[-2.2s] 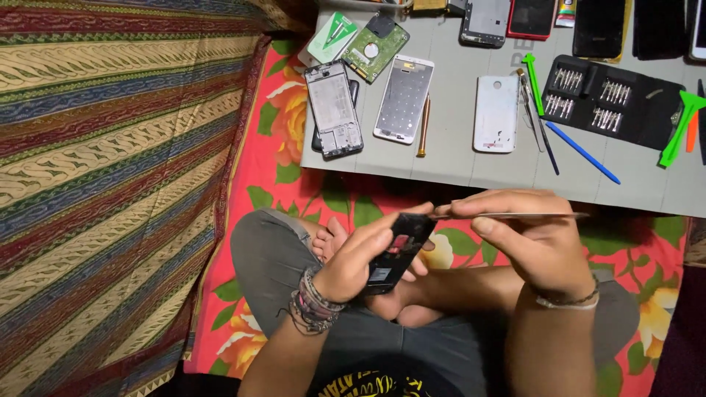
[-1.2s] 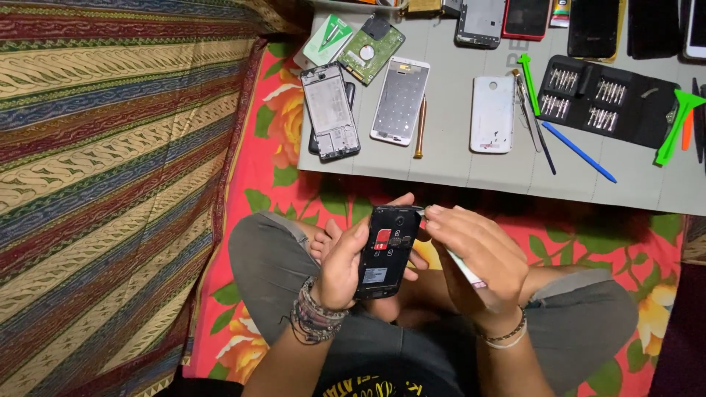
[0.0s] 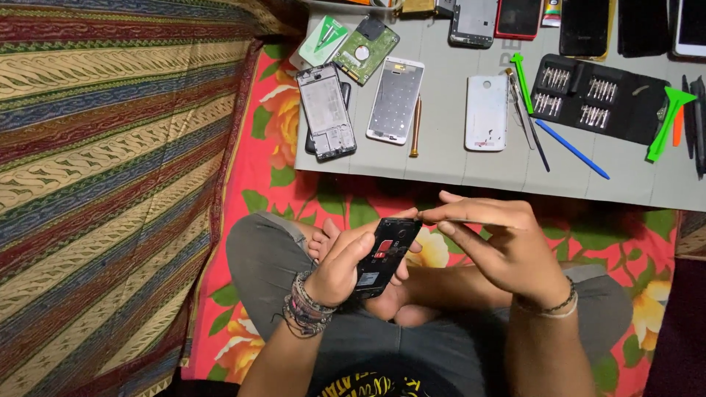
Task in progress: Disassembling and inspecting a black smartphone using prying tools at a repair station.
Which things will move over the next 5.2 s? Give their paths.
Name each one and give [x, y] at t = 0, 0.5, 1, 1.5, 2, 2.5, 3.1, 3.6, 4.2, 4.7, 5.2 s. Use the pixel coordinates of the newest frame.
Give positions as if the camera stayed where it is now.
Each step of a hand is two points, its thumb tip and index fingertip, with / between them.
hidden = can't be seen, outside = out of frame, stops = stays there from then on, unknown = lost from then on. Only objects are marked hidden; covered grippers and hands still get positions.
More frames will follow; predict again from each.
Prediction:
black smartphone without back cover: [384, 257] [383, 258] [383, 255] [389, 256] [391, 260] [386, 266] [381, 261] [381, 261] [380, 271] [380, 273] [378, 267]
flat metal pry tool with label: [485, 224] [475, 203] [467, 234] [466, 257] [461, 270] [462, 217] [475, 203] [485, 236] [487, 289] [477, 299] [476, 261]
left hand: [372, 231]/[413, 208] [374, 229]/[416, 216] [366, 226]/[407, 211] [375, 233]/[411, 205] [381, 237]/[417, 214] [376, 240]/[409, 246] [365, 227]/[407, 226] [354, 229]/[406, 211] [360, 257]/[411, 232] [364, 268]/[413, 237] [365, 252]/[409, 229]
right hand: [442, 221]/[430, 216] [448, 219]/[433, 213] [427, 228]/[420, 219] [426, 231]/[419, 224] [420, 246]/[413, 233] [436, 226]/[419, 228] [437, 213]/[424, 204] [443, 232]/[433, 224] [441, 271]/[438, 260] [426, 272]/[422, 263] [435, 256]/[424, 237]

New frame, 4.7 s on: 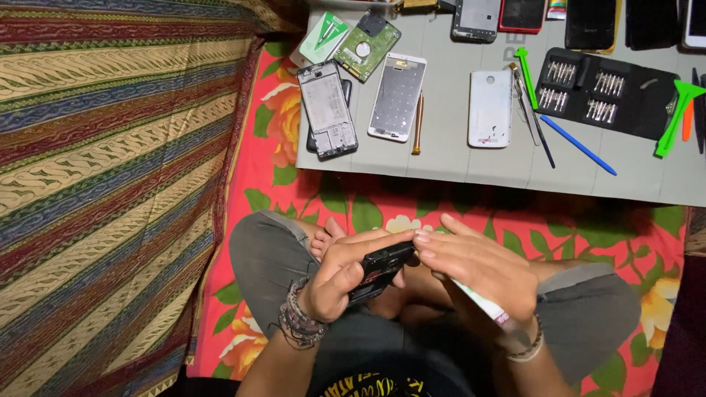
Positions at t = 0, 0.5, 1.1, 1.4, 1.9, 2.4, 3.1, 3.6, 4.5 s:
black smartphone without back cover: [378, 272] [377, 266] [391, 269] [390, 276] [393, 268] [396, 252] [388, 261] [393, 249] [380, 262]
flat metal pry tool with label: [477, 298] [476, 260] [459, 289] [462, 285] [451, 302] [463, 293] [472, 249] [471, 272] [489, 228]
left hand: [362, 267]/[412, 236] [364, 251]/[408, 228] [390, 266]/[407, 211] [392, 270]/[413, 222] [384, 268]/[414, 220] [389, 272]/[416, 219] [380, 268]/[412, 223] [385, 267]/[409, 217] [373, 255]/[403, 215]
right hand: [425, 271]/[421, 262] [434, 255]/[423, 236] [421, 274]/[423, 258] [428, 278]/[431, 262] [412, 277]/[418, 259] [421, 264]/[421, 253] [434, 253]/[426, 234] [422, 262]/[417, 245] [452, 234]/[442, 218]

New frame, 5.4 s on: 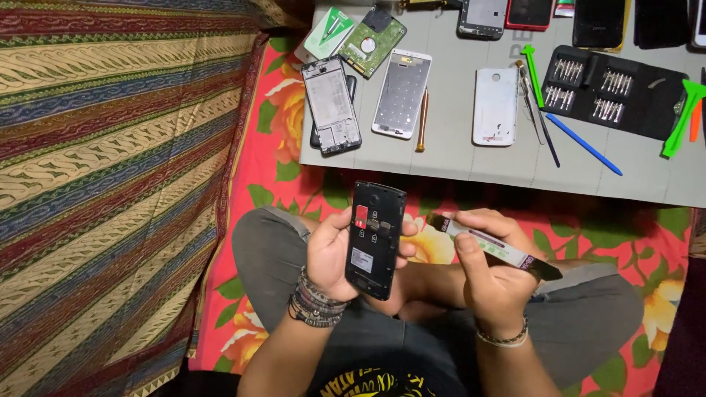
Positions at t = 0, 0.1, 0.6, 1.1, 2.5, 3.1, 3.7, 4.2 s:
black smartphone without back cover: [375, 239] [375, 240] [376, 245] [378, 247] [383, 251] [377, 251] [377, 254] [376, 257]
flat metal pry tool with label: [494, 247] [491, 251] [484, 256] [483, 258] [486, 260] [478, 253] [481, 242] [481, 252]
left hand: [349, 211]/[398, 209] [351, 210]/[395, 212] [354, 210]/[396, 223] [356, 211]/[395, 229] [353, 220]/[407, 226] [350, 240]/[390, 216] [345, 231]/[399, 223] [344, 242]/[397, 224]
right hand: [460, 239]/[465, 221] [455, 241]/[460, 222] [447, 245]/[451, 226] [447, 248]/[452, 232] [449, 246]/[461, 235] [438, 238]/[443, 227] [444, 238]/[448, 222] [439, 242]/[442, 231]

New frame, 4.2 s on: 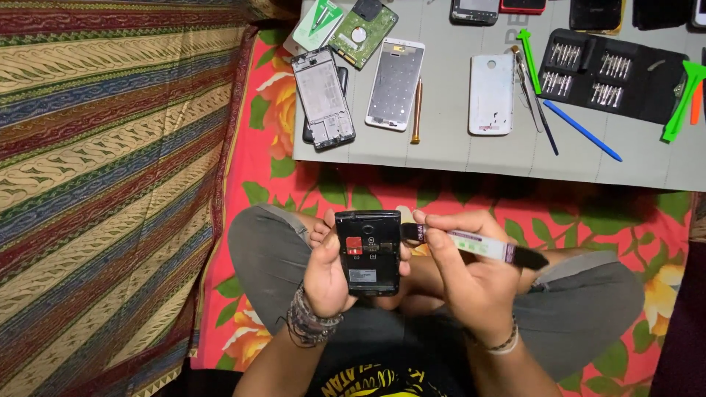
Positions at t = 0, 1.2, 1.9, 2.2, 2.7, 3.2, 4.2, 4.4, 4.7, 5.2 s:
black smartphone without back cover: [370, 253] [376, 218] [403, 219] [398, 217] [394, 214] [394, 214] [387, 205] [388, 205] [395, 209] [399, 210]
flat metal pry tool with label: [475, 245] [468, 240] [501, 226] [497, 225] [489, 241] [489, 243] [485, 229] [477, 249] [474, 258] [465, 266]
left hand: [336, 239]/[390, 218] [342, 200]/[389, 182] [369, 190]/[414, 186] [365, 188]/[414, 186] [361, 191]/[413, 179] [360, 194]/[411, 181] [357, 188]/[371, 148] [369, 198]/[357, 143] [383, 214]/[366, 155] [394, 219]/[364, 162]
right hand: [433, 236]/[435, 225] [443, 231]/[443, 217] [470, 215]/[458, 211] [479, 214]/[465, 207] [466, 232]/[467, 219] [460, 231]/[460, 219] [467, 222]/[460, 207] [451, 246]/[455, 222] [440, 252]/[444, 228] [440, 268]/[437, 246]

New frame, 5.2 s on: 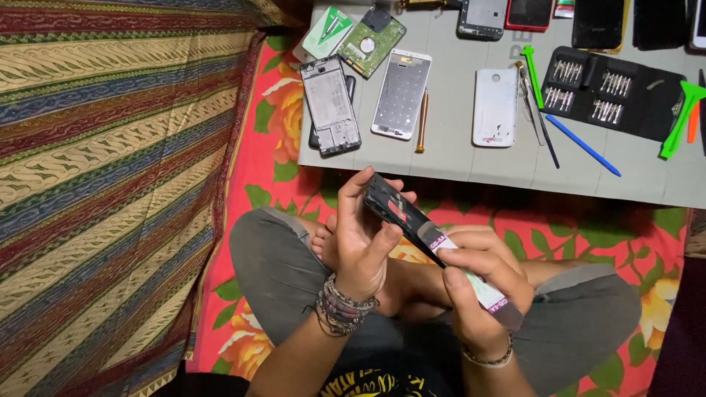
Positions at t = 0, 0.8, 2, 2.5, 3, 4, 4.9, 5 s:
black smartphone without back cover: [405, 218] [420, 245] [418, 242] [413, 242] [402, 227] [409, 235] [390, 222] [388, 222]
flat metal pry tool with label: [470, 276] [483, 273] [476, 281] [473, 291] [454, 295] [476, 268] [432, 240] [425, 243]
left hand: [400, 227]/[371, 170] [422, 263]/[396, 183] [425, 264]/[398, 177] [423, 262]/[396, 180] [411, 249]/[384, 176] [420, 254]/[398, 180] [397, 247]/[360, 172] [400, 250]/[358, 177]
right hand: [445, 277]/[443, 256] [461, 275]/[469, 249] [454, 277]/[464, 257] [449, 277]/[452, 260] [436, 269]/[433, 251] [450, 259]/[448, 240] [420, 244]/[422, 233] [420, 246]/[424, 238]

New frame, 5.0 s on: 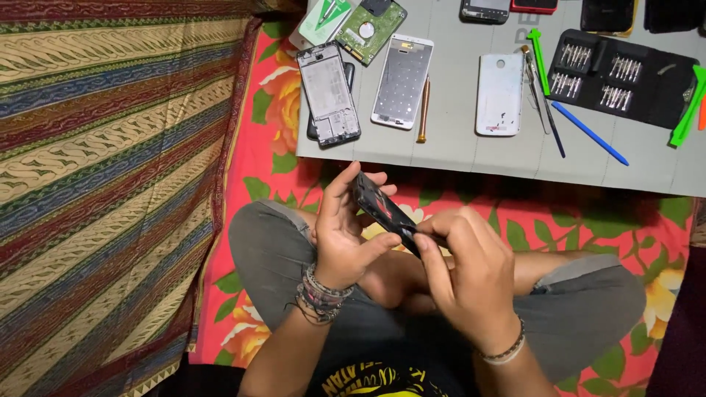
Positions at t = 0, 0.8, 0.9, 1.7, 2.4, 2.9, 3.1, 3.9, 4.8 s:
black smartphone without back cover: [388, 214] [389, 203] [389, 203] [371, 187] [389, 193] [405, 212] [414, 217] stops
flat metal pry tool with label: [426, 235] [418, 232] [417, 228] [398, 201] [460, 216] [476, 245] [489, 266] [495, 288] [496, 273]
left hand: [400, 242]/[357, 168] [405, 229]/[372, 170] [402, 225]/[372, 168] [386, 194]/[331, 162] [393, 204]/[334, 166] [398, 216]/[347, 181] [404, 238]/[355, 177] [397, 251]/[356, 172] [411, 247]/[365, 174]
right hand: [421, 238]/[425, 230] [433, 242]/[435, 236] [432, 244]/[434, 230] [404, 208]/[408, 209] [440, 208]/[438, 193] [449, 225]/[456, 210] [461, 247]/[476, 230] [462, 265]/[477, 248] [463, 252]/[478, 238]

